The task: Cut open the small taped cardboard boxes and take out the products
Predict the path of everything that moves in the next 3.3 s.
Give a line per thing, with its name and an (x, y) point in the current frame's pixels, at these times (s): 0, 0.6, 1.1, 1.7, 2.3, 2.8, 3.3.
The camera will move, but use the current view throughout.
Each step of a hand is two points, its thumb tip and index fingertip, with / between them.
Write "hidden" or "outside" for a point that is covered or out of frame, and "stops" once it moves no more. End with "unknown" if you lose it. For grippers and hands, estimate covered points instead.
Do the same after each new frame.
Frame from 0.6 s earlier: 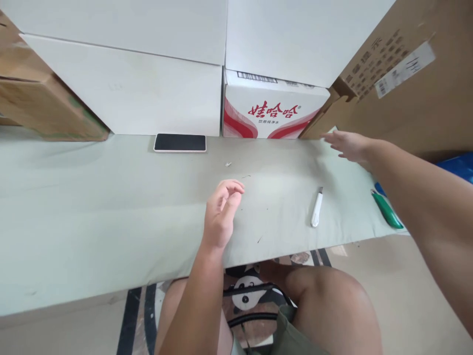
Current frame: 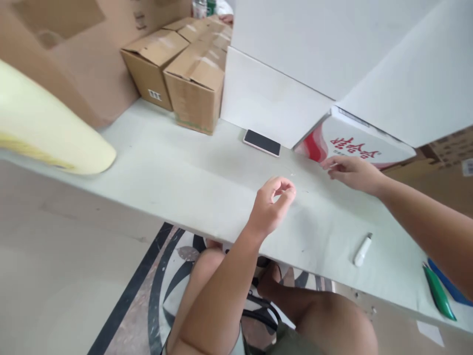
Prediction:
small taped cardboard box: (197, 86) (203, 96) (205, 100) (309, 205) (321, 217) (331, 223) (335, 225)
white utility knife: (363, 249) (363, 249) (363, 249) (374, 248) (383, 247) outside (417, 299)
left hand: (293, 188)/(294, 197) (230, 174)/(232, 183) (221, 170)/(224, 183) (273, 192)/(275, 185) (308, 208)/(310, 173) (313, 216)/(313, 184) (318, 216)/(315, 191)
right hand: (332, 174)/(322, 171) (196, 119)/(186, 102) (210, 111)/(201, 116) unknown

